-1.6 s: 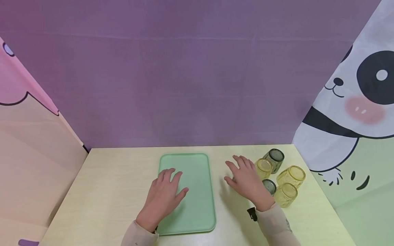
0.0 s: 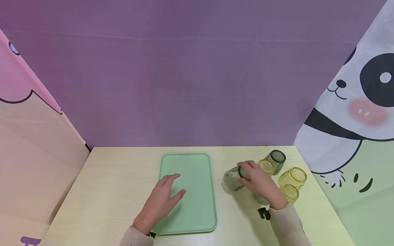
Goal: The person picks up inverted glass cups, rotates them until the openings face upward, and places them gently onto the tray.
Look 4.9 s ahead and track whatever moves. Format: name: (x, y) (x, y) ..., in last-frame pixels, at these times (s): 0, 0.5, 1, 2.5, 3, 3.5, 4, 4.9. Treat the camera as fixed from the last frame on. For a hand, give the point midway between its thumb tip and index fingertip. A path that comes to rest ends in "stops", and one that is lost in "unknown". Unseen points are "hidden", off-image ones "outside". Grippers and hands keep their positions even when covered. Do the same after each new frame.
tall gray glass cup: (235, 178) (229, 173) (224, 175) (211, 177) (210, 178) (194, 174) (181, 166) (174, 157)
left hand: (177, 181) (180, 178) (184, 178) (194, 176) (193, 176) (185, 171) (176, 162) (170, 151)
right hand: (231, 170) (229, 167) (225, 169) (216, 173) (215, 174) (220, 174) (227, 175) (244, 175)

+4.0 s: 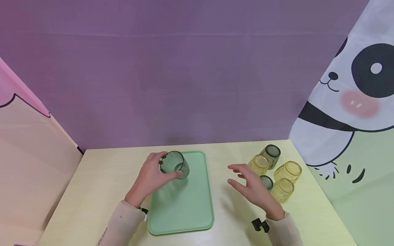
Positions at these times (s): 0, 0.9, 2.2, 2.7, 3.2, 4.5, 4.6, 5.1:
tall gray glass cup: (175, 165) (169, 157) (165, 154) stops
small gray glass cup: (266, 183) (266, 183) (260, 189) (259, 190) (259, 190) (239, 182) (238, 181) (231, 180)
left hand: (170, 162) (164, 150) (161, 148) (160, 149) (156, 155) (167, 172) (168, 173) (175, 174)
right hand: (222, 172) (240, 172) (250, 177) (251, 179) (252, 180) (239, 172) (238, 172) (233, 173)

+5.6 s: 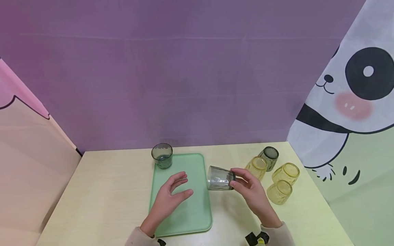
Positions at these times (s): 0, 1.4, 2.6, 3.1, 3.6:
small gray glass cup: (221, 179) (210, 181) (197, 170) (192, 162) (192, 157)
left hand: (184, 180) (195, 179) (190, 167) (188, 159) (187, 153)
right hand: (225, 176) (214, 178) (223, 183) (231, 182) (238, 182)

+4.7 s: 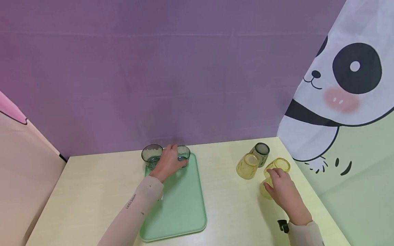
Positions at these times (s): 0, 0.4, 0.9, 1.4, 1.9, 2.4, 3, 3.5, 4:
small gray glass cup: (182, 156) (183, 157) (186, 164) stops
small yellow glass cup: (267, 189) (267, 188) (270, 189) (271, 191) (261, 192) (247, 187) (236, 186) (228, 186) (223, 188)
left hand: (178, 152) (178, 152) (178, 156) (179, 165) (186, 178) (189, 185) (194, 186) (203, 187) (206, 188)
right hand: (259, 176) (262, 177) (263, 179) (266, 181) (256, 181) (245, 179) (237, 178) (231, 178) (224, 180)

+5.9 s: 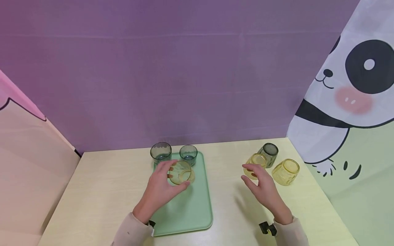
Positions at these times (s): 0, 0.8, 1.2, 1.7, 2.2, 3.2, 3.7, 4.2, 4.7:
small yellow glass cup: (182, 174) (169, 172) (164, 172) (162, 172) stops
tall yellow glass cup: (255, 165) (255, 165) (255, 165) (252, 166) (252, 167) (248, 168) (244, 168) (238, 169) (231, 172)
left hand: (178, 170) (166, 168) (162, 168) (159, 167) (158, 167) (156, 168) (161, 166) (170, 169) (178, 172)
right hand: (236, 171) (248, 161) (249, 160) (248, 159) (247, 157) (245, 158) (243, 159) (239, 162) (234, 166)

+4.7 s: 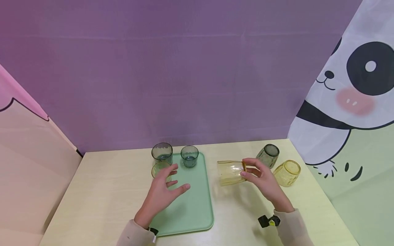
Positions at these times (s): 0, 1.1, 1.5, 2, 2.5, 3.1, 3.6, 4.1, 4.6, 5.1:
tall yellow glass cup: (232, 172) (222, 176) (219, 177) (216, 178) (213, 178) (203, 175) (195, 174) (192, 173) stops
left hand: (179, 173) (197, 176) (199, 175) (198, 174) (197, 175) (193, 171) (190, 170) (188, 169) stops
right hand: (235, 167) (226, 171) (223, 172) (220, 172) (219, 174) (226, 172) (231, 171) (236, 171) (245, 167) (263, 161)

